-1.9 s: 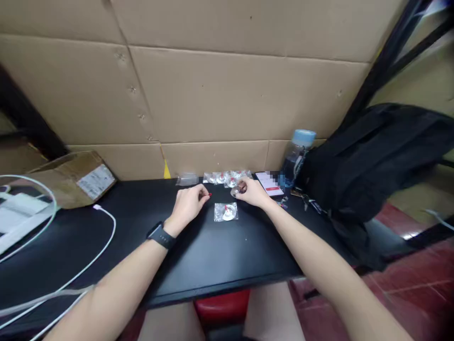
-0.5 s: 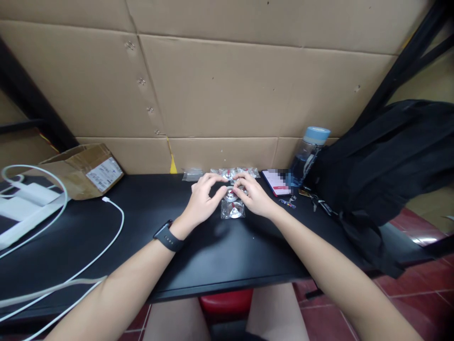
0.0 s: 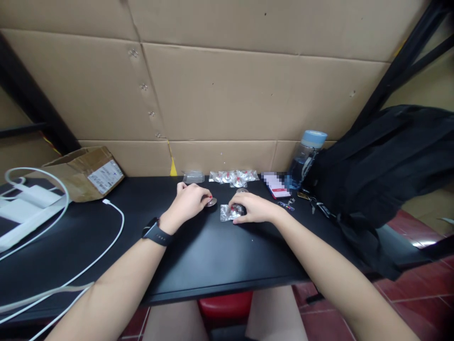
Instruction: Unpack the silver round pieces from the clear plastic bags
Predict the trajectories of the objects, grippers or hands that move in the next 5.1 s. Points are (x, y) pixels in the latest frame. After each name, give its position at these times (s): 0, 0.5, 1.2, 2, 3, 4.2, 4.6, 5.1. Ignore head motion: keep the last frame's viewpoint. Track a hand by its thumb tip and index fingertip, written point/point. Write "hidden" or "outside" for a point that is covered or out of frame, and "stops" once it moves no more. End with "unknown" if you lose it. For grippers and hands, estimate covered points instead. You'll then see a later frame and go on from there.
clear bag with silver pieces: (231, 212) (238, 199) (236, 211) (236, 218) (235, 205) (237, 183) stops
silver round disc: hidden hidden (241, 192) (241, 192) hidden (242, 194) (243, 192) (252, 198)
left hand: (213, 198)/(211, 203) (211, 202)/(209, 205) (236, 216)/(236, 205) (236, 221)/(229, 217) (230, 208)/(230, 198) (196, 196)/(198, 192) (196, 189)/(198, 192) (200, 186)/(203, 185)
right hand: (233, 223)/(230, 211) (243, 196)/(235, 194) (241, 218)/(238, 207) (239, 224)/(238, 210) (240, 213)/(242, 204) (240, 193)/(244, 189) (244, 199)/(244, 188) (254, 203)/(254, 199)

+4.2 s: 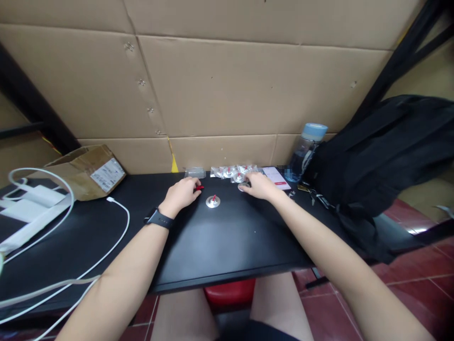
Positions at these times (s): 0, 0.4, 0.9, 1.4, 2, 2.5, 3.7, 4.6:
silver round disc: (243, 188) (244, 186) (253, 191) (249, 187) (228, 185) (228, 185) (227, 186) (232, 196)
small red pin: (199, 189) (200, 185) (202, 180) (208, 176) (224, 185) (227, 185) (229, 185) (234, 195)
left hand: (198, 191)/(200, 187) (198, 185)/(200, 187) (202, 181)/(205, 180) (207, 176)/(209, 179) (225, 188)/(228, 188) (226, 187)/(227, 188) (224, 188)/(225, 188) (218, 190)/(220, 188)
right hand: (241, 187)/(245, 183) (245, 192)/(244, 182) (255, 197)/(255, 192) (250, 195)/(246, 184) (228, 196)/(228, 179) (228, 196)/(229, 184) (228, 197)/(230, 185) (237, 193)/(239, 197)

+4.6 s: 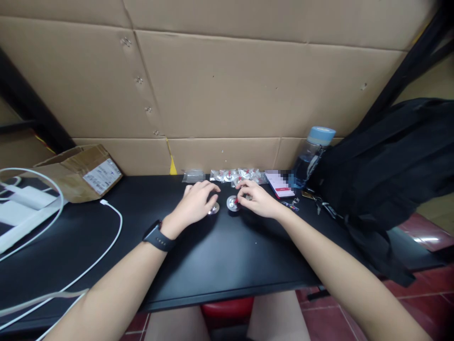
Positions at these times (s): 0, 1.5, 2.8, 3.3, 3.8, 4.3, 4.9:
silver round disc: (214, 207) (220, 213) (220, 213) (220, 213) (220, 211) (222, 188) (227, 192)
silver round disc: (233, 203) (236, 209) (234, 209) (236, 210) (238, 209) (238, 184) (231, 192)
small clear plastic bag: hidden (194, 175) (196, 175) (225, 190) stops
small red pin: (215, 209) (215, 209) (215, 209) (218, 203) (220, 196) (223, 191) (228, 193)
small red pin: (235, 201) (235, 206) (234, 206) (237, 205) (241, 205) (243, 181) (237, 188)
left hand: (217, 196)/(220, 193) (199, 198)/(199, 200) (199, 184)/(203, 180) (227, 205)/(226, 205) (220, 206)/(223, 211) (221, 187)/(220, 189) (225, 191)/(224, 193)
right hand: (238, 199)/(240, 204) (259, 207)/(250, 198) (238, 211)/(233, 206) (243, 210)/(240, 210) (245, 208)/(243, 210) (239, 183)/(242, 184) (232, 191)/(235, 191)

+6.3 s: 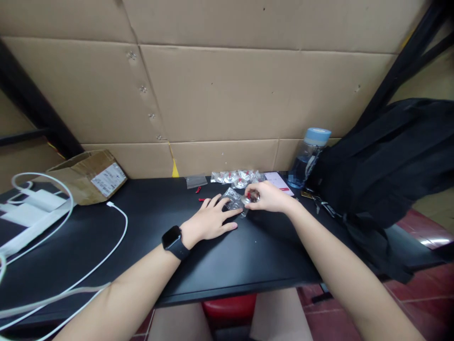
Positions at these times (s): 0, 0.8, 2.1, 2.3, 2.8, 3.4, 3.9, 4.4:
silver round disc: (253, 196) (245, 204) hidden hidden hidden hidden hidden hidden
silver round disc: (254, 196) (246, 204) hidden hidden hidden hidden hidden hidden
small clear plastic bag: (235, 202) (232, 200) (230, 202) (228, 200) (229, 200) (238, 181) (243, 175) (254, 177)
left hand: (237, 225)/(242, 211) (234, 231)/(243, 218) (225, 200)/(227, 199) (228, 204)/(226, 200) (222, 200)/(223, 204) (212, 190)/(214, 193) (202, 199)/(206, 196) (210, 195)/(210, 199)
right hand: (246, 205)/(246, 198) (246, 214)/(243, 209) (235, 202)/(230, 201) (236, 202)/(230, 197) (235, 203)/(233, 191) (244, 184)/(240, 175) (242, 175)/(242, 170) (255, 207)/(250, 198)

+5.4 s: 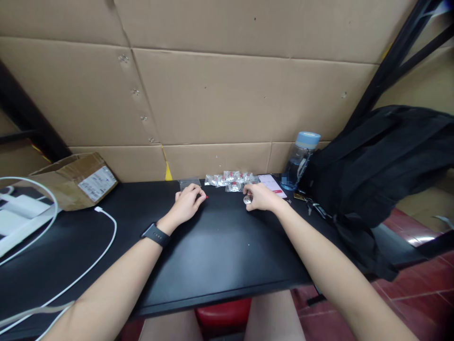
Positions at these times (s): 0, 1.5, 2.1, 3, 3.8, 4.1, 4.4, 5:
silver round disc: (248, 198) (220, 194) (223, 198) (226, 207) stops
silver round disc: hidden hidden hidden (250, 201) (245, 208) (236, 198) (223, 195) (221, 196)
small red pin: (205, 197) (221, 195) (225, 198) (231, 203) (231, 203) hidden hidden hidden
small red pin: hidden hidden hidden (192, 193) (216, 198) (217, 197) stops
left hand: (204, 195)/(205, 198) (220, 197)/(220, 199) (221, 197)/(220, 199) (193, 194)/(189, 194) (218, 200)/(217, 199) (218, 197)/(219, 199) stops
right hand: (249, 207)/(244, 196) (222, 201)/(226, 194) (223, 198)/(224, 204) (252, 208)/(249, 199) (252, 217)/(239, 206) (239, 206)/(230, 194) (227, 207)/(222, 189) (220, 207)/(224, 192)

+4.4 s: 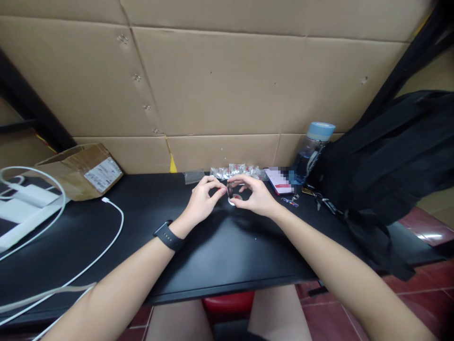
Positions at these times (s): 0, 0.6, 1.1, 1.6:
right hand: (233, 201)/(228, 182) (227, 201)/(231, 185) (226, 199)/(233, 185) (230, 188)/(231, 193)

